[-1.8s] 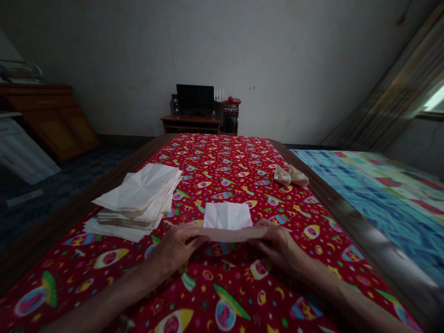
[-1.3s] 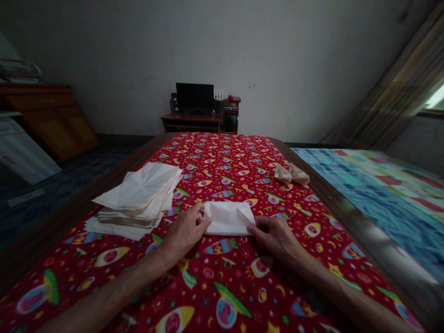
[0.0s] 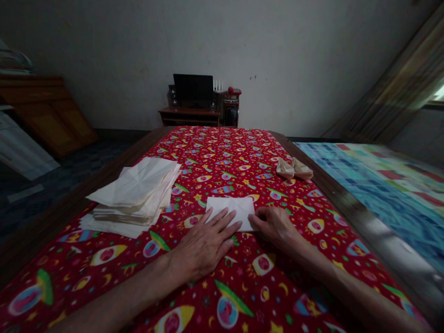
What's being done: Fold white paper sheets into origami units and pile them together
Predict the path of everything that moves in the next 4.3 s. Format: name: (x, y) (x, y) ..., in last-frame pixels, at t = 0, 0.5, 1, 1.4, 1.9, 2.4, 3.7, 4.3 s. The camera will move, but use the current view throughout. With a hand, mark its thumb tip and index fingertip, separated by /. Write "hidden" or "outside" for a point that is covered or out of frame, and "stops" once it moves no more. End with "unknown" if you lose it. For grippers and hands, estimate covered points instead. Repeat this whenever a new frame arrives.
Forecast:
left hand: (232, 243)/(243, 226) (232, 243)/(243, 227) (232, 245)/(241, 228) (215, 248)/(226, 226) (208, 239)/(219, 223) (241, 242)/(245, 219) (226, 246)/(236, 226) (213, 212)/(219, 223)
right hand: (253, 217)/(259, 228) (256, 216)/(259, 222) (244, 269)/(236, 228) (257, 263)/(247, 233) (255, 252)/(248, 233) (255, 245)/(245, 232) (241, 254)/(228, 229) (241, 237)/(235, 238)

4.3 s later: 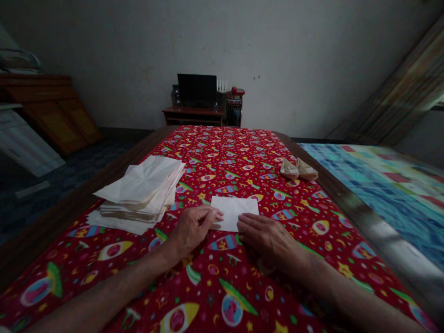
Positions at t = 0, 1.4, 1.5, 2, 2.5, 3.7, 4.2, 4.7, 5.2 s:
left hand: (217, 211)/(223, 222) (235, 241)/(243, 219) (231, 231)/(239, 223) (220, 228)/(232, 227) (215, 217)/(216, 193) (226, 236)/(238, 223) (227, 237)/(239, 222) (221, 238)/(236, 223) (214, 236)/(225, 224)
right hand: (245, 236)/(239, 237) (250, 208)/(255, 221) (250, 210)/(255, 223) (255, 228)/(244, 222) (246, 215)/(252, 225) (244, 209)/(250, 220) (242, 218)/(242, 216) (249, 250)/(237, 222) (248, 233)/(240, 227)

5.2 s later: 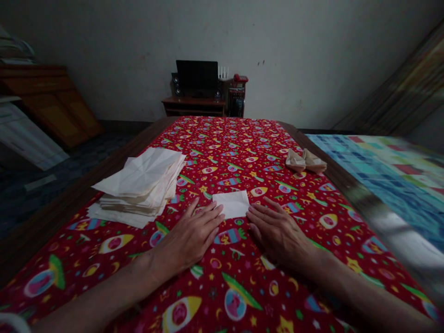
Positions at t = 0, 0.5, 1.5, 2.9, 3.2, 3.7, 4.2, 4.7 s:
white paper sheet: (231, 204) (231, 205) (233, 205) (239, 207) stops
left hand: (217, 229)/(227, 218) (225, 221)/(229, 203) (216, 212)/(224, 187) (232, 221)/(228, 229) (230, 216)/(224, 223) (230, 218)/(223, 225) (229, 218)/(225, 222) (237, 230)/(245, 225)
right hand: (251, 226)/(244, 220) (242, 214)/(240, 196) (250, 214)/(255, 218) (255, 226)/(253, 232) (256, 224)/(258, 228) (257, 239)/(247, 231) (258, 239)/(250, 237) (260, 237)/(253, 238)

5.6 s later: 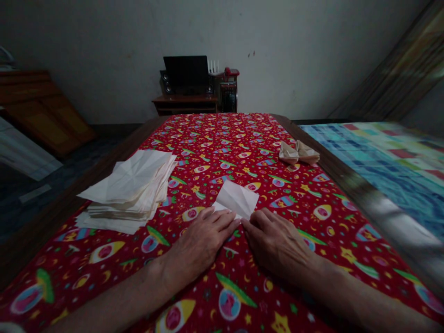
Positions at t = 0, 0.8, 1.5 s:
left hand: (225, 236)/(244, 223) (185, 247)/(214, 231) (218, 245)/(236, 228)

